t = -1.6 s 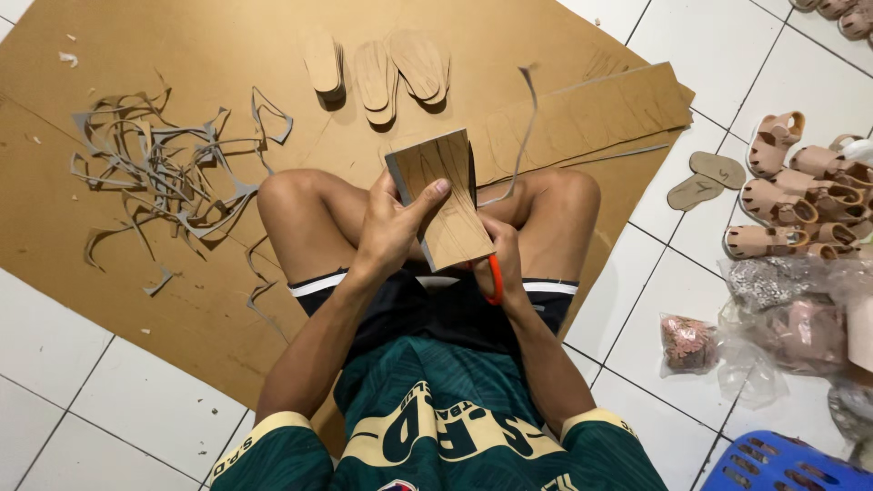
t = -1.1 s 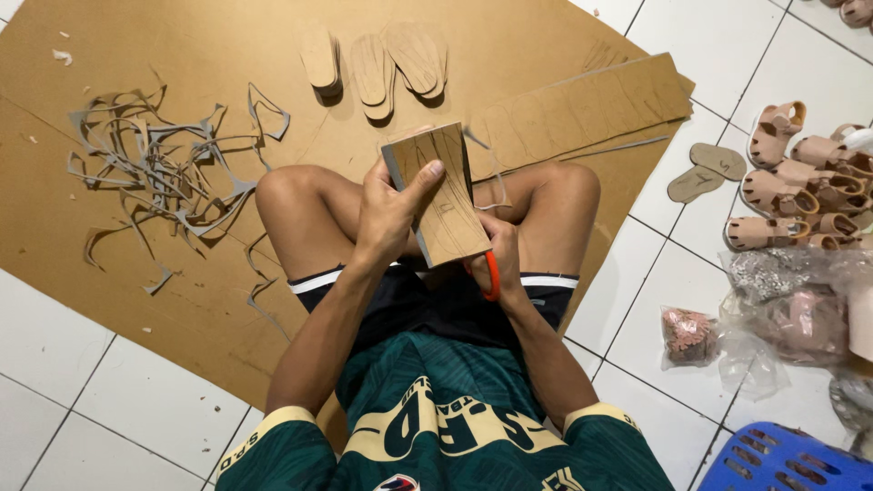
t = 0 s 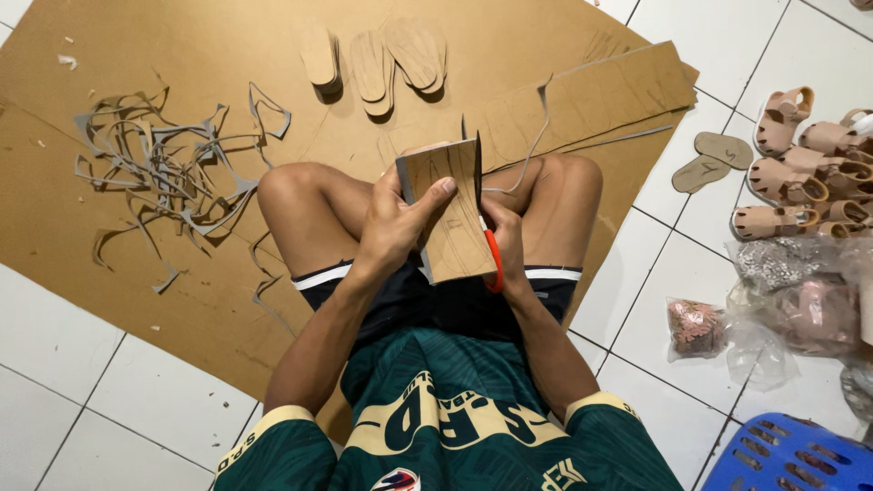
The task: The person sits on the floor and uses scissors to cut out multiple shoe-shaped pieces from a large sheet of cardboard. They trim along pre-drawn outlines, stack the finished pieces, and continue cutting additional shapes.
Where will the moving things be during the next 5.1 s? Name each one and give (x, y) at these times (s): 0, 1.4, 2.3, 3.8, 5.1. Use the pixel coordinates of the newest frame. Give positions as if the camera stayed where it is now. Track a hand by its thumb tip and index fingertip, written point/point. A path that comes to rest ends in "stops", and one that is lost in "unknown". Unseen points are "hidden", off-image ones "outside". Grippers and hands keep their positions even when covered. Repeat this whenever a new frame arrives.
orange-handled scissors: (484, 225) (482, 225) (483, 234) (463, 205) (455, 205)
cardboard piece with insole outline: (447, 211) (437, 227) (429, 232) (392, 178) (371, 147)
thin cardboard strip: (536, 140) (551, 178) (551, 178) (551, 178) hidden
left hand: (451, 182)/(447, 167) (449, 200)/(447, 184) (451, 211)/(446, 147) (422, 176)/(439, 181) (412, 147)/(418, 148)
right hand: (457, 220)/(459, 213) (466, 222)/(461, 218) (464, 228)/(462, 228) (444, 203)/(440, 207) (431, 200)/(427, 188)

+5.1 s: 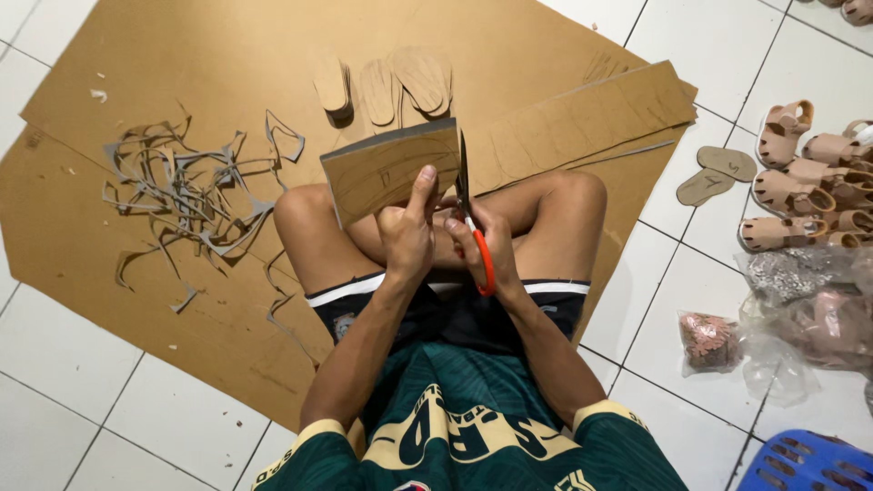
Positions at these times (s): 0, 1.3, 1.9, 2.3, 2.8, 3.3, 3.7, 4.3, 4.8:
cardboard piece with insole outline: (391, 169) (396, 173) (394, 161) (399, 162) (403, 154) (404, 145) stops
left hand: (430, 168)/(435, 170) (428, 184)/(426, 175) (420, 173)/(425, 172) (425, 183)/(430, 179) (433, 182)/(432, 195) (419, 162)/(408, 156) (420, 176)/(414, 166) (420, 174)/(413, 157) (419, 176)/(411, 154)
right hand: (448, 218)/(444, 207) (453, 223)/(451, 225) (449, 225)/(441, 215) (450, 219)/(448, 226) (456, 227)/(453, 231) (453, 227)/(447, 219) (447, 218)/(446, 224) (448, 221)/(445, 225) (452, 228)/(450, 230)

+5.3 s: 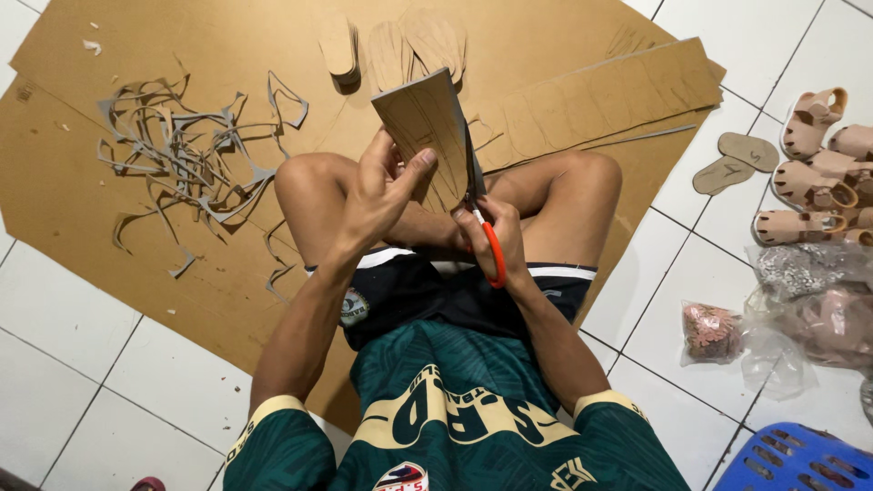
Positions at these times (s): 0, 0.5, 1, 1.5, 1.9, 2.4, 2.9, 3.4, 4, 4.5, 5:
orange-handled scissors: (477, 213) (481, 217) (474, 218) (480, 218) (488, 220) (492, 219) (490, 225) (492, 221) (496, 227) (501, 233) (491, 228)
cardboard piece with insole outline: (427, 134) (431, 138) (427, 146) (440, 166) (447, 170) (452, 189) (453, 194) (458, 211) (461, 226) (457, 229) (448, 215)
curved cardboard offcut: hidden hidden hidden (412, 74) hidden hidden hidden (426, 145) (441, 132) (439, 151) hidden
left hand: (431, 155)/(427, 125) (435, 154)/(434, 125) (421, 134)/(414, 97) (438, 159)/(437, 130) (445, 161)/(445, 134) (446, 158)/(446, 141) (445, 153)/(453, 140) (456, 167)/(462, 160) (464, 184)/(472, 179) (469, 187)/(468, 189) (452, 167)/(462, 167)
right hand: (458, 211)/(459, 220) (462, 214)/(459, 220) (460, 223)/(454, 224) (466, 216)/(460, 210) (473, 214)/(468, 215) (475, 213)/(465, 202) (473, 218)/(462, 206) (472, 216)/(466, 210) (478, 218)/(472, 212) (483, 225)/(479, 226) (479, 226)/(472, 204)

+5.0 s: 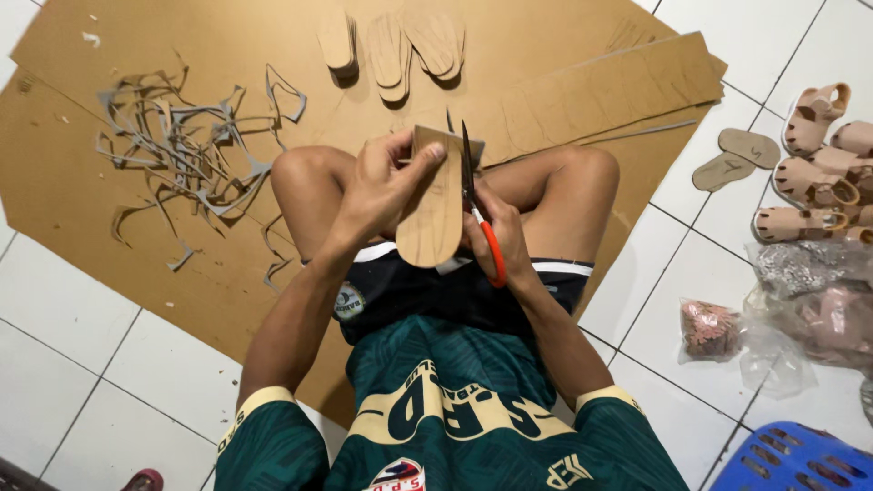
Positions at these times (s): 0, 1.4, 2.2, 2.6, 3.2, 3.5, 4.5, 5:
orange-handled scissors: (476, 213) (474, 221) (472, 189) (473, 199) (479, 205) (479, 205) (467, 197) (471, 200)
cardboard piece with insole outline: (432, 198) (411, 212) (415, 173) (406, 173) (403, 168) (399, 160) stops
curved cardboard offcut: hidden (457, 155) (397, 123) (411, 119) (424, 114) (432, 107) (435, 54) (430, 77)
left hand: (437, 148)/(447, 149) (431, 176)/(427, 181) (443, 158)/(417, 125) (436, 164)/(416, 128) (436, 165)/(424, 126) (431, 157)/(422, 114) (438, 157)/(427, 124) (436, 159)/(431, 125)
right hand: (465, 210)/(457, 189) (457, 219)/(455, 216) (455, 183)/(451, 183) (453, 194)/(448, 198) (456, 197)/(452, 197) (458, 198)/(457, 204) (445, 193)/(444, 187) (449, 193)/(444, 191)

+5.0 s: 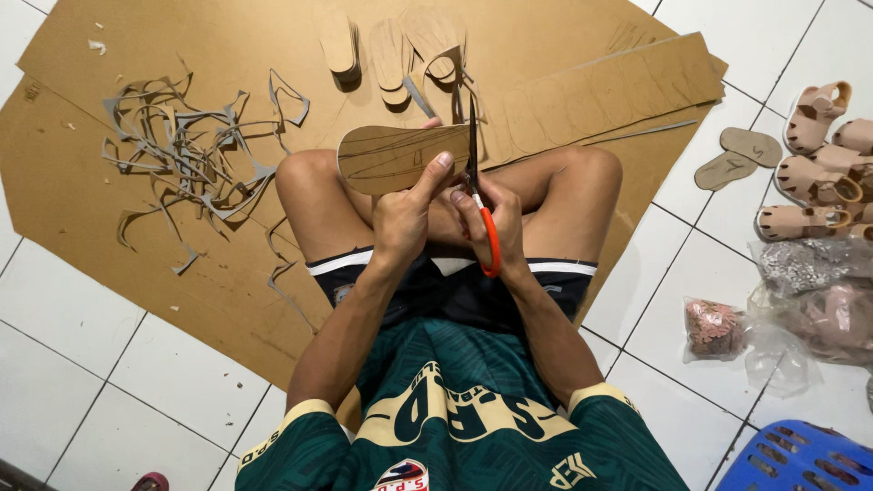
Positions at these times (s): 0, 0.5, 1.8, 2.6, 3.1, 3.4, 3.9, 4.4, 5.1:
orange-handled scissors: (477, 198) (480, 201) (482, 211) (482, 206) (480, 212) (481, 214) (481, 220) stops
cardboard piece with insole outline: (402, 158) (406, 164) (403, 153) (412, 148) (405, 135) (409, 130) (413, 128) (418, 132) (417, 136)
curved cardboard offcut: (436, 75) (443, 73) (486, 104) (502, 107) (504, 117) (503, 121) (492, 127) (473, 132) hidden
left hand: (443, 158)/(437, 123) (445, 164)/(442, 131) (441, 173)/(443, 142) (443, 174)/(440, 166) (436, 168)/(434, 161) stops
right hand: (456, 192)/(451, 189) (457, 194)/(456, 202) (460, 206)/(453, 202) (461, 205)/(461, 208) (458, 211)/(453, 205) (458, 214)/(455, 213) (462, 220)/(461, 223) stops

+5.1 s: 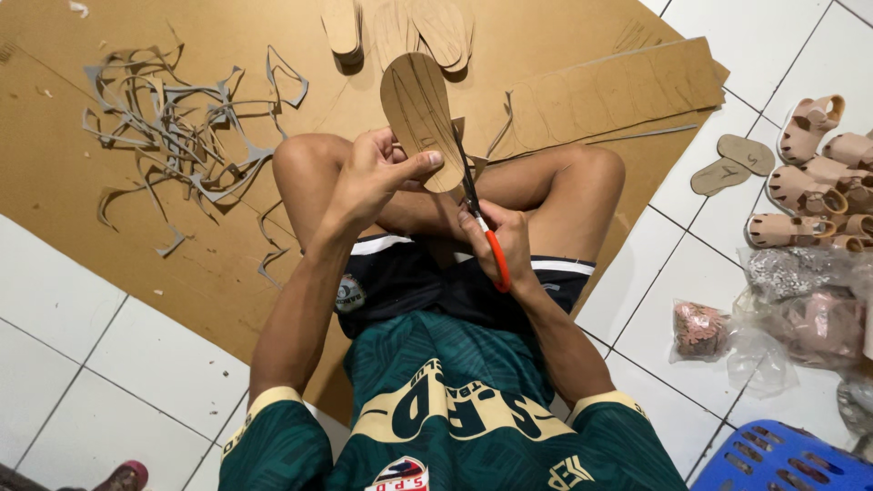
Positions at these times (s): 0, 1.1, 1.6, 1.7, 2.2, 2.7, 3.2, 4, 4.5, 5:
orange-handled scissors: (479, 217) (486, 222) (483, 223) (483, 222) (511, 198) (505, 194) (518, 185) (517, 186) (507, 179) (503, 175)
cardboard piece with insole outline: (421, 123) (436, 144) (436, 145) (437, 145) (436, 179) (448, 180) (394, 57) (369, 30) stops
curved cardboard offcut: hidden hidden hidden hidden (382, 135) (382, 135) (384, 148) (386, 159) (367, 155) (310, 113)
left hand: (432, 155)/(437, 146) (436, 159)/(442, 144) (435, 158)/(444, 145) (436, 158)/(444, 145) (439, 176)/(444, 152) (440, 187)/(431, 145) (406, 125)/(403, 137) (441, 170)/(439, 145) (424, 164)/(419, 160) (324, 116)/(317, 117)
right hand: (462, 216)/(464, 220) (464, 211)/(459, 221) (463, 210)/(461, 230) (463, 211)/(460, 229) (493, 189)/(480, 195) (466, 202)/(472, 176) (497, 174)/(494, 167) (506, 172)/(497, 171) (491, 165)/(488, 171) (487, 159)/(485, 167)

